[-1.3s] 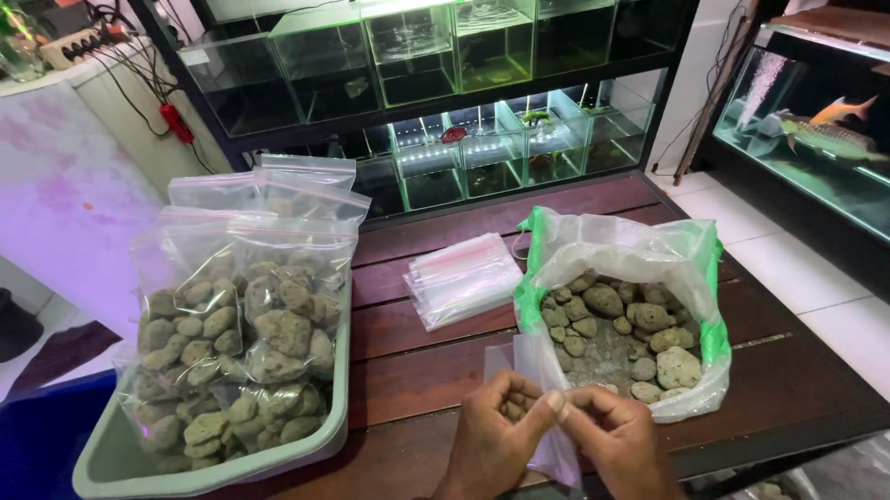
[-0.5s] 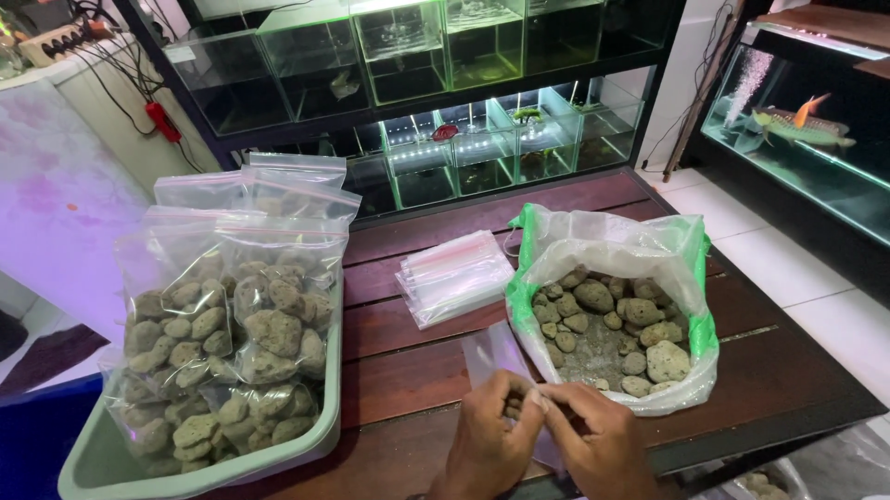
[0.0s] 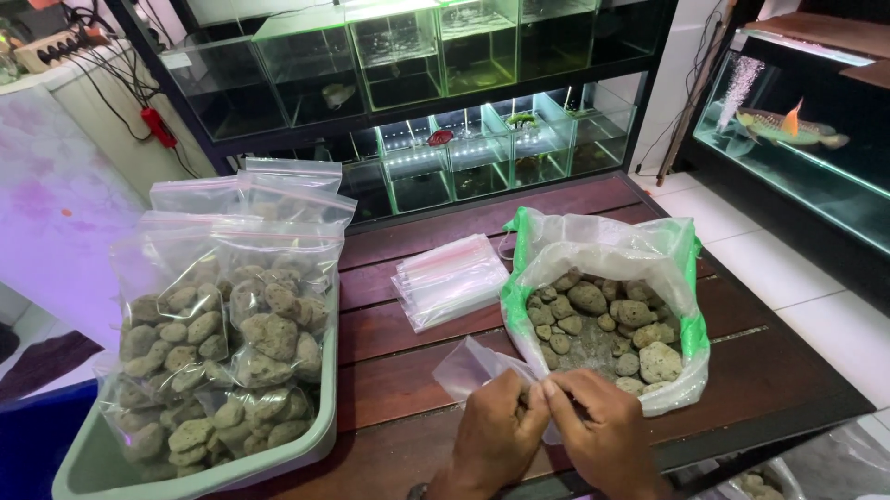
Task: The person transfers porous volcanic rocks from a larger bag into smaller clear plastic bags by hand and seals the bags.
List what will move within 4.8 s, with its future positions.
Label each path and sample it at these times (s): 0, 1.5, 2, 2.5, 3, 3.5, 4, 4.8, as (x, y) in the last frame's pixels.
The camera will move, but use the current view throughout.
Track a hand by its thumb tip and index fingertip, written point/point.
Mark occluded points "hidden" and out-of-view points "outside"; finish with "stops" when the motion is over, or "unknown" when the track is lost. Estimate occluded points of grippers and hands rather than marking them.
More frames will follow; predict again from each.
clear zip bag: (487, 375) (494, 355) (456, 386) (469, 392) (500, 391) (492, 395) (494, 398) (494, 405)
handful of porous rocks: hidden hidden hidden hidden hidden (612, 337) (599, 295) (536, 270)
left hand: (543, 390)/(531, 407) (532, 372)/(511, 388) (517, 445)/(538, 386) (501, 415)/(527, 396) (518, 378)/(519, 367) (511, 371)/(511, 364) (506, 361)/(508, 362) (506, 360)/(509, 359)
right hand: (546, 387)/(542, 383) (530, 379)/(533, 373) (518, 428)/(506, 403) (527, 403)/(505, 372) (599, 353)/(617, 304) (591, 360)/(604, 317) (582, 297)/(588, 269) (507, 269)/(526, 248)

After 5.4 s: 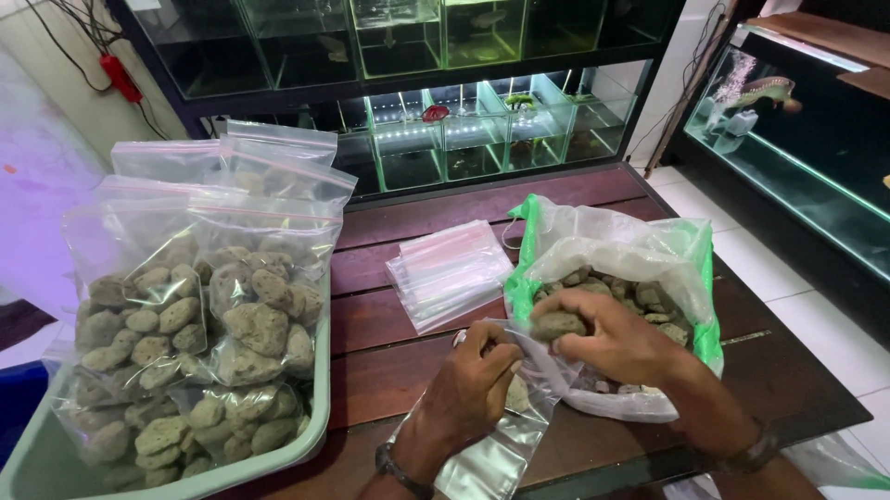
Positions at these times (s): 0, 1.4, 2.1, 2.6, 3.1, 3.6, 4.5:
clear zip bag: (503, 410) (526, 351) (531, 352) (526, 352) (541, 355) (538, 355) (533, 366)
handful of porous rocks: (559, 326) (515, 393) (518, 389) (514, 390) (523, 394) (522, 392) hidden
handful of porous rocks: hidden hidden hidden hidden hidden (617, 297) (557, 298)
left hand: (514, 361)/(518, 359) (478, 305)/(485, 300) (504, 319)/(506, 297) (507, 326)/(502, 309) (533, 341)/(520, 329) (529, 332)/(526, 319) (534, 338)/(535, 328)
right hand: (559, 346)/(535, 332) (600, 314)/(597, 317) (573, 337)/(595, 286) (554, 324)/(568, 306) (577, 341)/(584, 336) (608, 308)/(599, 282) (545, 296)/(522, 293)

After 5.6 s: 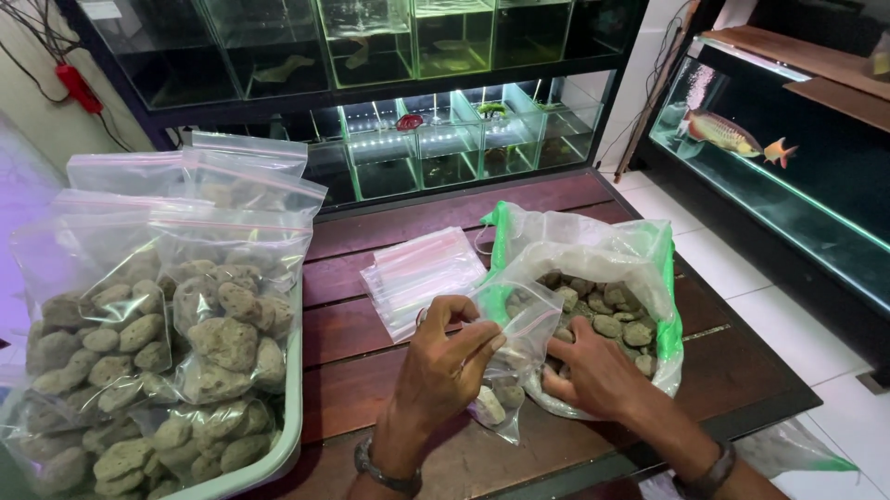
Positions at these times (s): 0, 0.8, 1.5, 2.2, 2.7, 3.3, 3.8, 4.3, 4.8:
handful of porous rocks: (562, 354) (591, 273) hidden hidden hidden hidden hidden hidden hidden
left hand: (500, 337)/(495, 329) (504, 340)/(503, 331) (480, 332)/(481, 326) (479, 324)/(476, 315) (487, 330)/(483, 320) (488, 332)/(484, 320) (490, 333)/(486, 321) stops
right hand: (542, 375)/(546, 354) (580, 250)/(559, 262) (578, 263)/(569, 269) (525, 367)/(497, 317) (527, 363)/(522, 336) (528, 359)/(534, 339) (528, 357)/(542, 339) (552, 331)/(560, 314) (571, 309)/(573, 292)

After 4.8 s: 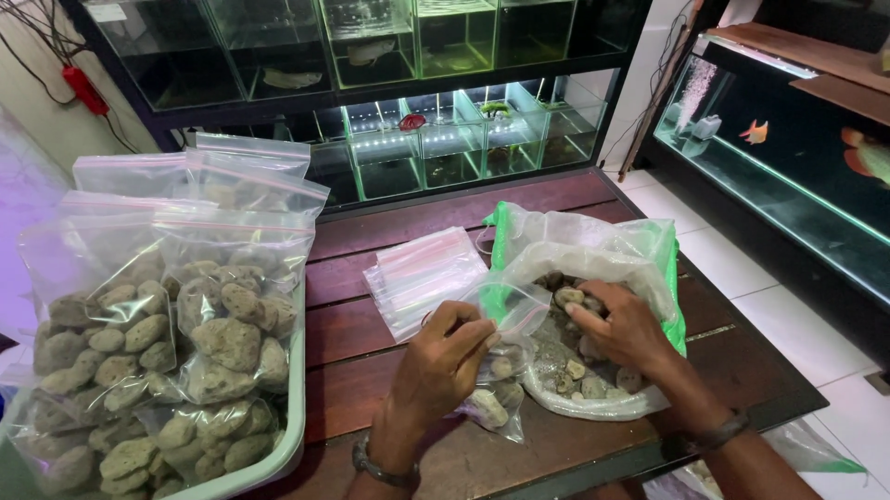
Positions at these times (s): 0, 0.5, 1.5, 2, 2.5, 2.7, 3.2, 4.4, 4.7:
handful of porous rocks: (577, 303) (522, 261) hidden hidden hidden hidden hidden hidden hidden
right hand: (574, 311)/(577, 293) (513, 279)/(506, 275) (560, 385)/(570, 362) (576, 393)/(578, 371) (576, 385)/(582, 366) (576, 382)/(582, 362) (597, 398)/(584, 369) (532, 295)/(522, 290) (615, 399)/(621, 390)

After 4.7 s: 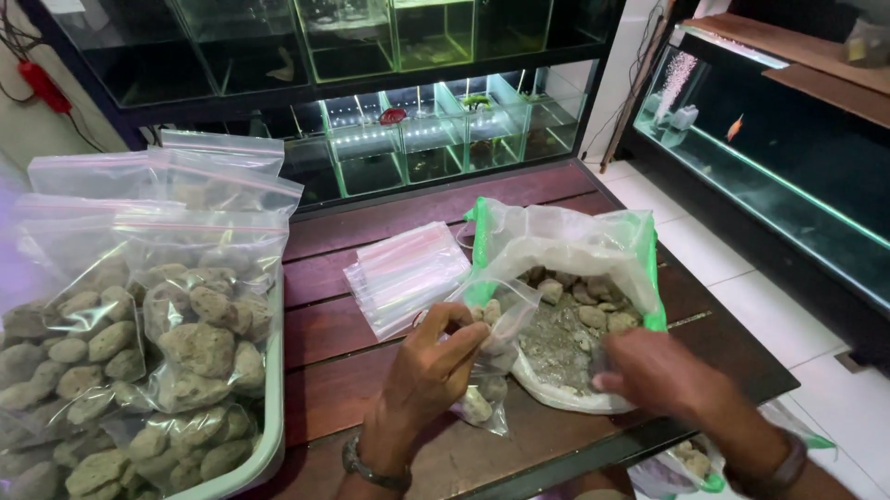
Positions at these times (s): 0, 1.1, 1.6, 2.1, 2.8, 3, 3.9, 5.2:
clear zip bag: (489, 358) (491, 356) (488, 355) (472, 356) (468, 358) (464, 355) (463, 373) (464, 378)
handful of porous rocks: hidden (592, 309) (531, 286) hidden hidden hidden hidden hidden
left hand: (482, 333)/(483, 329) (482, 339)/(485, 333) (482, 338)/(485, 330) (454, 318)/(433, 288) (430, 297)/(428, 289) (415, 289)/(421, 293) (453, 327)/(449, 323) (468, 330)/(463, 307)
right hand: (597, 388)/(603, 379) (580, 331)/(570, 295) (512, 259)/(504, 252) (521, 303)/(518, 299) (522, 281)/(521, 293) (531, 279)/(528, 294) (499, 325)/(500, 313) (493, 337)/(487, 332)

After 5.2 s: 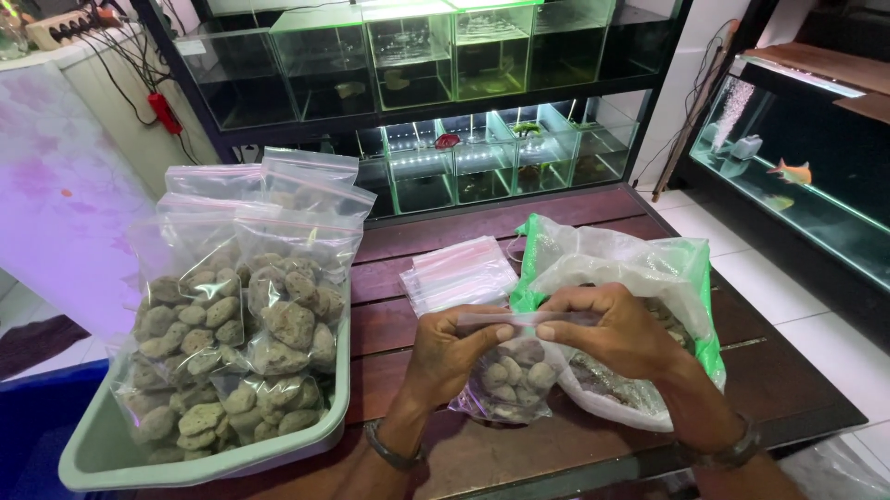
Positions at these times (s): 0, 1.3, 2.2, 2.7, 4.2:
clear zip bag: (510, 367) (511, 365) (511, 364) (516, 360) (168, 374)
left hand: (516, 324)/(512, 304) (520, 322)/(501, 298) (494, 321)/(495, 316) (480, 311)/(490, 317) (173, 391)/(44, 335)
right hand: (539, 331)/(534, 328) (527, 321)/(519, 319) (536, 325)/(542, 329) (600, 321)/(596, 324) (209, 400)/(236, 318)

